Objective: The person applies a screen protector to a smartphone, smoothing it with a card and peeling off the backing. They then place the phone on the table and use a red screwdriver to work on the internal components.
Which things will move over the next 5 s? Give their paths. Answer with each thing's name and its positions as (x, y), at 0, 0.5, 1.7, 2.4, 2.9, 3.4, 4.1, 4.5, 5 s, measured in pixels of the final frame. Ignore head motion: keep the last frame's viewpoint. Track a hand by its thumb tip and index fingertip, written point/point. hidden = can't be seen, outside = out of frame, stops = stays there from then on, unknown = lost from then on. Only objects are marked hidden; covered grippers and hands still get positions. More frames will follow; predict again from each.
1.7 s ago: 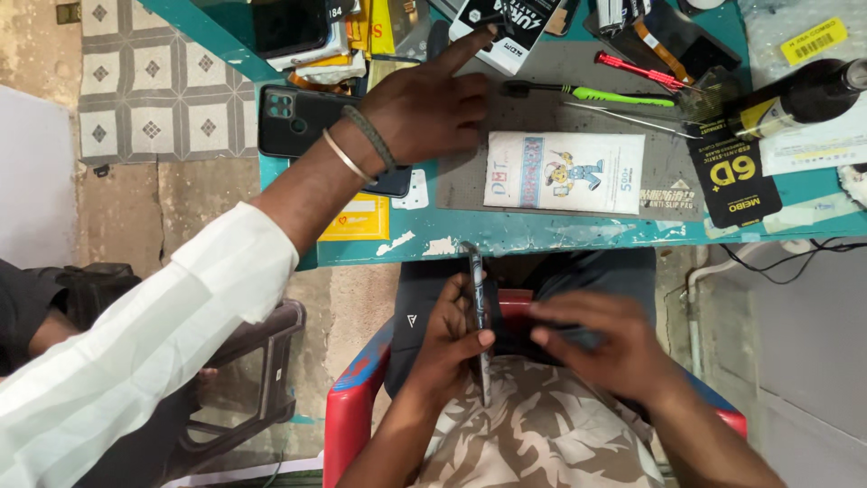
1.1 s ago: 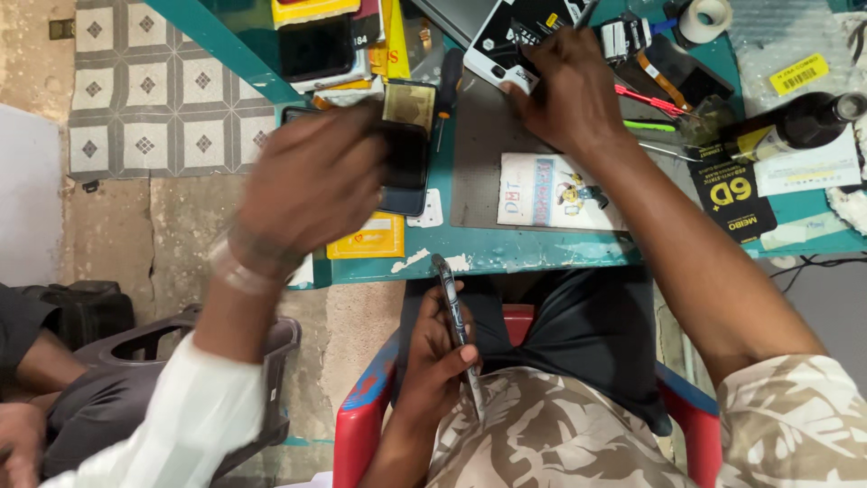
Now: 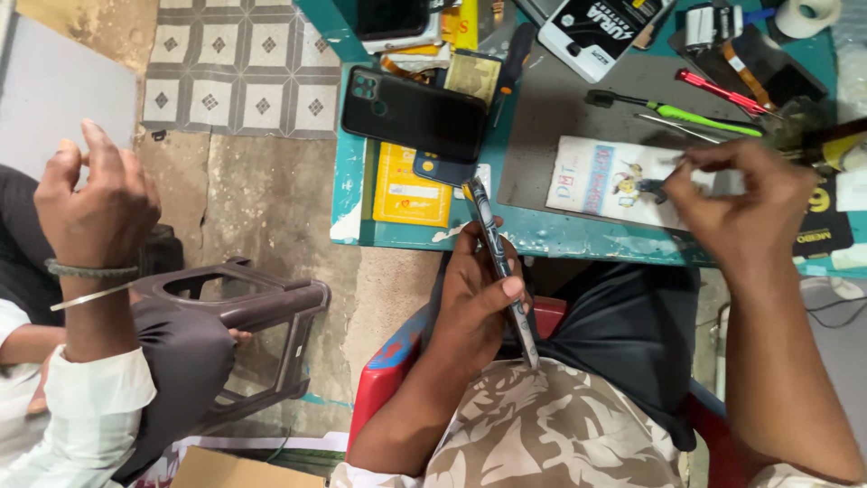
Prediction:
smartphone with marbled back: (503, 274) (610, 271) (573, 235) (576, 235) (587, 220) (592, 203) (637, 287) (604, 220) (481, 197)
thin metal pry blade: (653, 187) (666, 197) (714, 364) (663, 348) (629, 307) hidden hidden hidden (705, 214)
left hand: (517, 285)/(496, 224) (542, 294)/(575, 269) (543, 211)/(552, 193) (561, 226)/(544, 185) (618, 261)/(577, 184) (589, 251)/(566, 187) (604, 332)/(593, 242) (561, 224)/(547, 197) (488, 205)/(478, 171)
right hand: (685, 164)/(695, 161) (675, 191)/(691, 175) (744, 375)/(737, 367) (675, 357)/(680, 353) (656, 305)/(649, 301) (662, 307)/(654, 302) (734, 217)/(760, 212) (783, 203)/(787, 197) (693, 202)/(702, 198)

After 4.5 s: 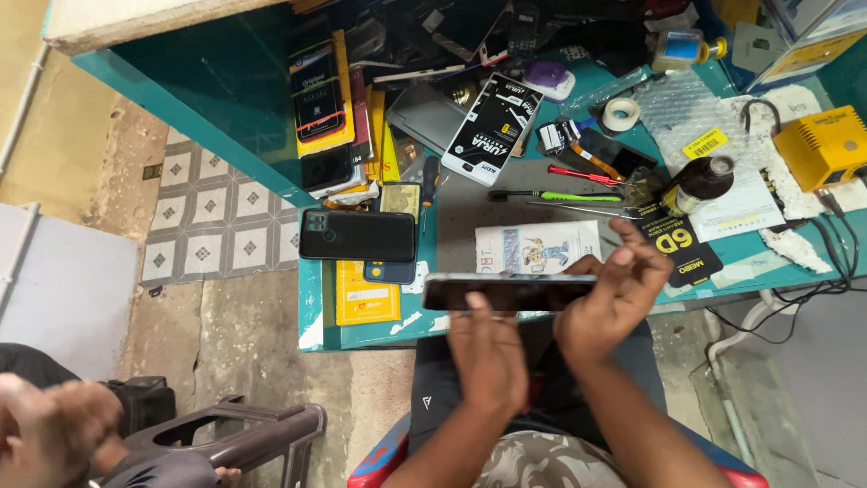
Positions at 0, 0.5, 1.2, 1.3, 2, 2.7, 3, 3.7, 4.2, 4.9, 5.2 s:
smartphone with marbled back: (509, 291) (413, 293) (434, 305) (439, 308) (435, 313) (446, 302) (446, 302) (442, 299) (373, 300) (409, 210) (420, 198)
thin metal pry blade: hidden (589, 271) (565, 320) (559, 345) (535, 363) (544, 342) (536, 361) (524, 294) hidden hidden hidden
left hand: (478, 302)/(470, 283) (416, 299)/(410, 273) (463, 317)/(418, 258) (470, 318)/(418, 259) (485, 329)/(409, 273) (497, 322)/(423, 264) (498, 320)/(421, 265) (474, 314)/(424, 274) (399, 301)/(353, 278) (459, 223)/(384, 197) (469, 213)/(389, 183)
right hand: (623, 253)/(628, 247) (577, 264)/(582, 259) (569, 320)/(578, 317) (562, 346)/(578, 341) (533, 368)/(553, 361) (540, 344)/(550, 341) (534, 371)/(550, 367) (532, 286)/(532, 282) (465, 221)/(449, 211) (469, 261)/(468, 248) (473, 251)/(472, 239)

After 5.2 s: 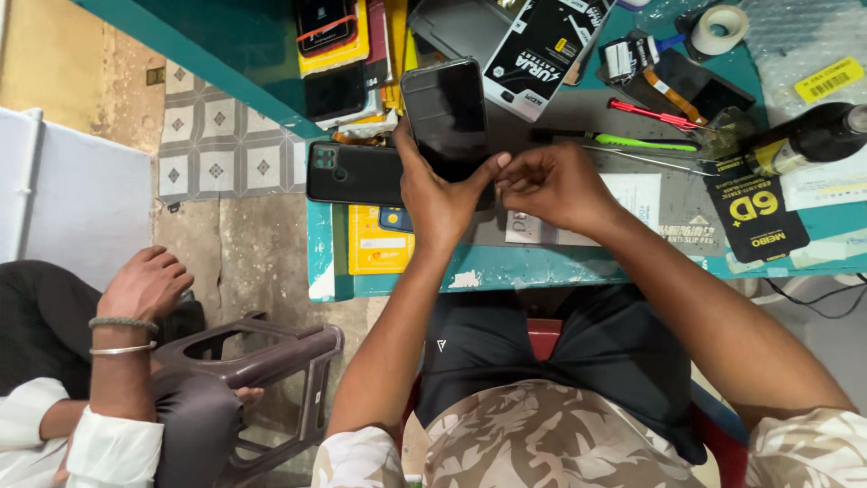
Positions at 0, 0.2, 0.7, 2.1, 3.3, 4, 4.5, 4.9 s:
smartphone with marbled back: (448, 131) (452, 127) (456, 123) (452, 224) (497, 305) (422, 339) (396, 343) (396, 350)
thin metal pry blade: hidden hidden hidden hidden hidden hidden (463, 201) (466, 246)
left hand: (506, 155)/(412, 108) (503, 154)/(413, 108) (499, 142)/(425, 111) (476, 240)/(447, 190) (540, 330)/(488, 266) (444, 347)/(419, 296) (417, 351)/(391, 302) (409, 347)/(394, 321)
right hand: (504, 197)/(504, 182) (507, 198)/(506, 181) (504, 180)/(502, 165) (515, 280)/(504, 259) (539, 347)/(537, 331) (501, 203)/(505, 185) (453, 253)/(460, 213) (483, 307)/(467, 266)

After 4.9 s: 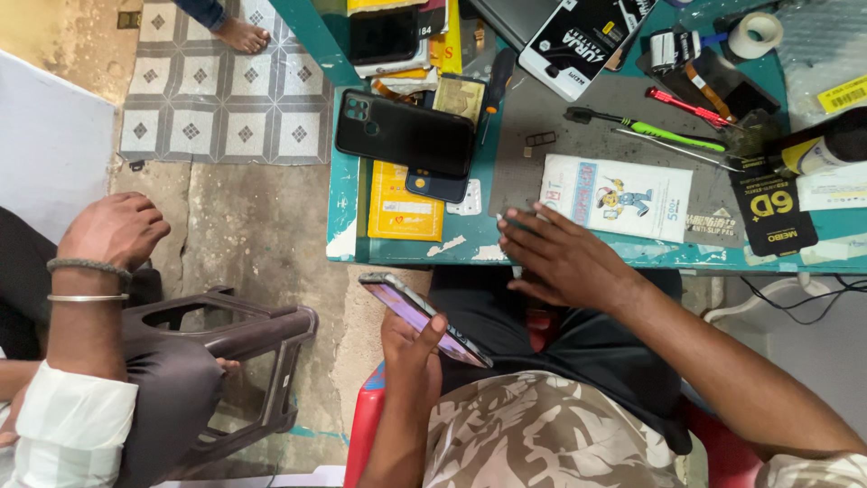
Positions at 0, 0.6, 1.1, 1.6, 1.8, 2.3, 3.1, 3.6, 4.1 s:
smartphone with marbled back: (425, 320) (503, 281) (601, 255) (592, 248) (590, 249) (577, 252) (569, 254) (575, 257) (567, 256)
thin metal pry blade: (503, 220) (641, 251) (702, 306) (693, 298) hidden hidden hidden (667, 299) hidden
left hand: (442, 316)/(421, 291) (518, 277)/(482, 243) (641, 262)/(587, 198) (637, 258)/(577, 208) (638, 259)/(578, 206) (625, 256)/(561, 210) (609, 253)/(551, 214) (612, 255)/(548, 207) (614, 262)/(547, 214)
right hand: (515, 282)/(502, 239) (665, 245)/(666, 222) (695, 315)/(716, 314) (685, 307)/(712, 306) (645, 319)/(679, 310) (638, 313)/(659, 314) (629, 306)/(649, 306) (665, 303)/(687, 307) (638, 312)/(663, 315)

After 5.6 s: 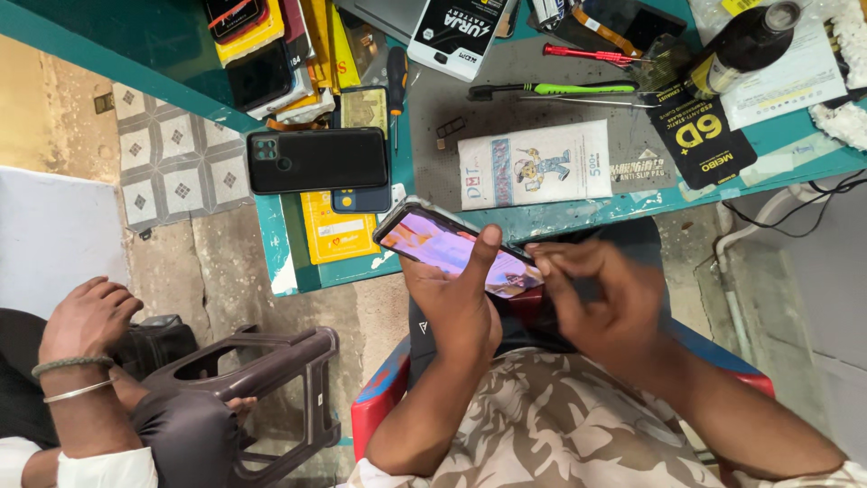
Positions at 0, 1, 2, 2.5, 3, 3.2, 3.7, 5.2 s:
smartphone with marbled back: (458, 249) (490, 273) (561, 315) (540, 293) (507, 310) (501, 314) (498, 322) (528, 387)
thin metal pry blade: (536, 258) (573, 343) (685, 275) (626, 290) (601, 317) (598, 320) (595, 318) (549, 339)
left hand: (497, 235)/(435, 209) (478, 270)/(481, 211) (498, 281)/(589, 264) (549, 300)/(529, 263) (544, 356)/(517, 306) (542, 364)/(517, 310) (540, 370)/(515, 316) (540, 395)/(534, 371)
right hand: (548, 266)/(565, 264) (578, 351)/(598, 336) (670, 277)/(709, 272) (628, 300)/(652, 296) (594, 326)/(611, 313) (589, 326)/(606, 314) (592, 328)/(605, 313) (555, 349)/(549, 353)

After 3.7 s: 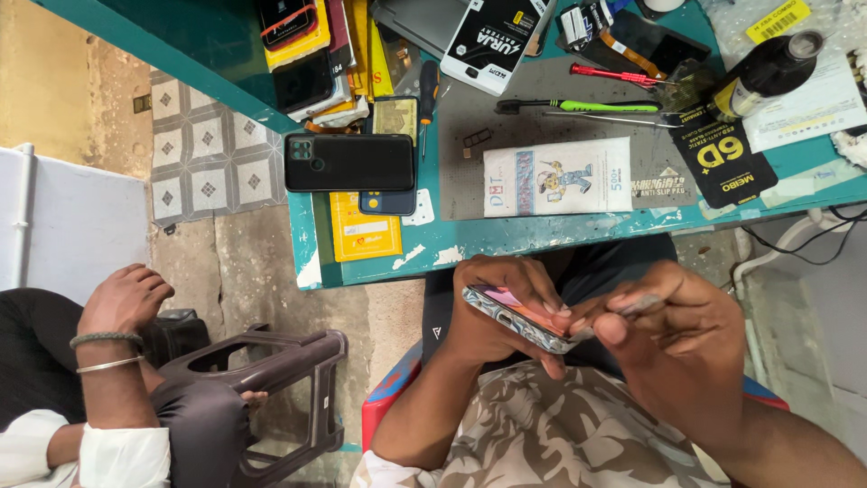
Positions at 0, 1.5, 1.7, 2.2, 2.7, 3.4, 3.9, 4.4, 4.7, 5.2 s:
smartphone with marbled back: (519, 319) (540, 392) (541, 392) (535, 376) (531, 311) (536, 270) (467, 255) stops
thin metal pry blade: (616, 316) (565, 342) (563, 341) (587, 290) (614, 233) (675, 198) (599, 310) (599, 300) (603, 297) hidden
left hand: (559, 367)/(536, 313) (551, 401)/(547, 376) (556, 401)/(543, 377) (532, 356)/(533, 344) (555, 327)/(520, 300) (557, 301)/(526, 239) (509, 275)/(450, 228) (514, 268)/(456, 233) (516, 264)/(463, 236) (524, 266)/(444, 222)
right hand: (613, 326)/(626, 311) (571, 351)/(564, 355) (571, 350)/(563, 352) (620, 360)/(611, 347) (639, 232)/(638, 234) (704, 214)/(716, 203) (596, 319)/(626, 309) (593, 305)/(621, 301) (597, 300)/(619, 292) (573, 316)/(574, 306)

